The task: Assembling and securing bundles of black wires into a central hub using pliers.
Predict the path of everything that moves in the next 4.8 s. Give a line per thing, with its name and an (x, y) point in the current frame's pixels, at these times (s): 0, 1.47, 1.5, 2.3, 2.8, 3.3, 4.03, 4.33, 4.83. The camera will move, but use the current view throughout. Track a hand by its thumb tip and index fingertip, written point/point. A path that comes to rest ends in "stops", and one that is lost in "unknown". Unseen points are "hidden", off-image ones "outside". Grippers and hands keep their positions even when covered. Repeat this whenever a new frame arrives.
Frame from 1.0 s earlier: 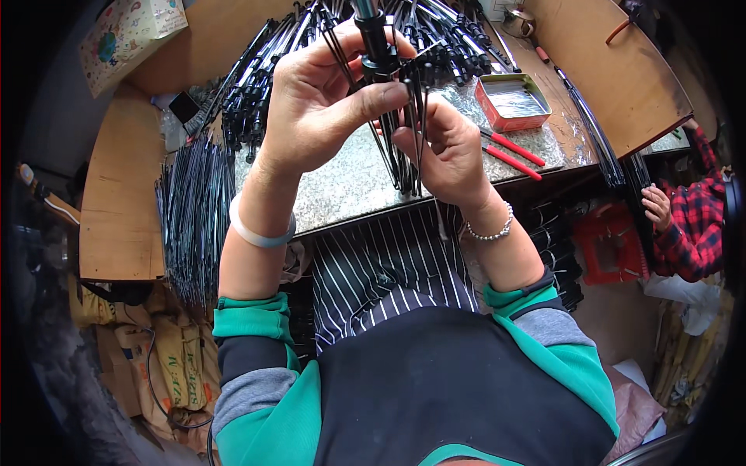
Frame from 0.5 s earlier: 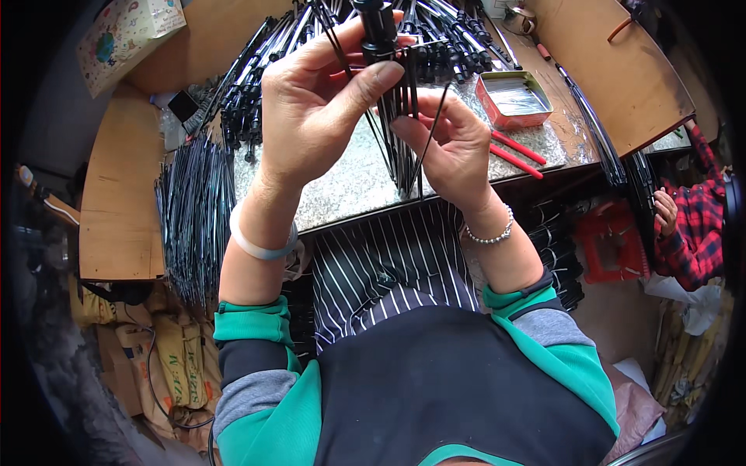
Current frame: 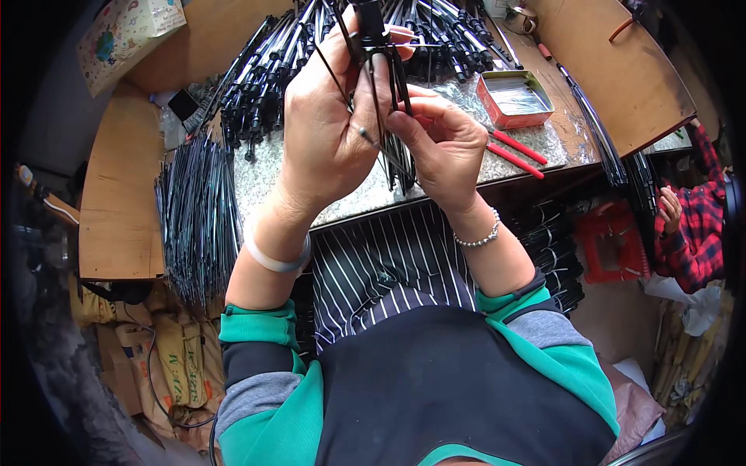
black umbrella frame with wire ribs and hub: (380, 68) (361, 78) (361, 75) (357, 79) (358, 161) (378, 220) (330, 193) stops
red-handled pliers: (501, 146) (501, 146) (501, 146) (501, 146) (501, 146) (501, 146) (451, 169) (416, 199) (415, 200)
left hand: (370, 61)/(381, 10) (390, 79)/(370, 28) (390, 78)/(370, 26) (390, 83)/(360, 18) (400, 155)/(384, 116) (412, 219)/(404, 177) (356, 175)/(366, 153) stops
right hand: (381, 124)/(388, 105) (404, 88)/(423, 77) (400, 101)/(419, 89) (390, 142)/(401, 131) (370, 234)/(376, 184) (391, 232)/(397, 213) (481, 209)/(485, 202) (458, 248)/(466, 229) (459, 250)/(466, 229)

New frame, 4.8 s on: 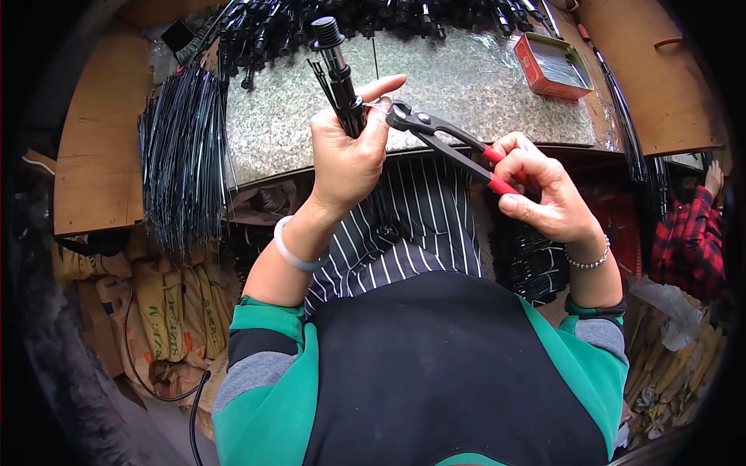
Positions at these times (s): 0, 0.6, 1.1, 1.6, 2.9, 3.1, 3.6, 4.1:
black umbrella frame with wire ribs and hub: (353, 122) (357, 123) (362, 127) (364, 134) (379, 129) (349, 107) (567, 95) (619, 105)
red-handled pliers: (457, 146) (456, 147) (455, 151) (445, 182) (461, 151) (490, 103) (506, 99) (506, 99)
left hand: (386, 107)/(403, 83) (391, 106)/(406, 85) (398, 106)/(408, 90) (405, 122)/(417, 95) (406, 124)/(420, 91) (398, 96)/(422, 59) (390, 80)/(344, 21) (268, 70)/(260, 58)
right hand: (497, 211)/(505, 189) (500, 211)/(504, 191) (502, 213)/(500, 195) (483, 244)/(471, 195) (484, 183)/(495, 172) (503, 130)/(513, 113) (558, 155)/(573, 127) (623, 142)/(632, 116)

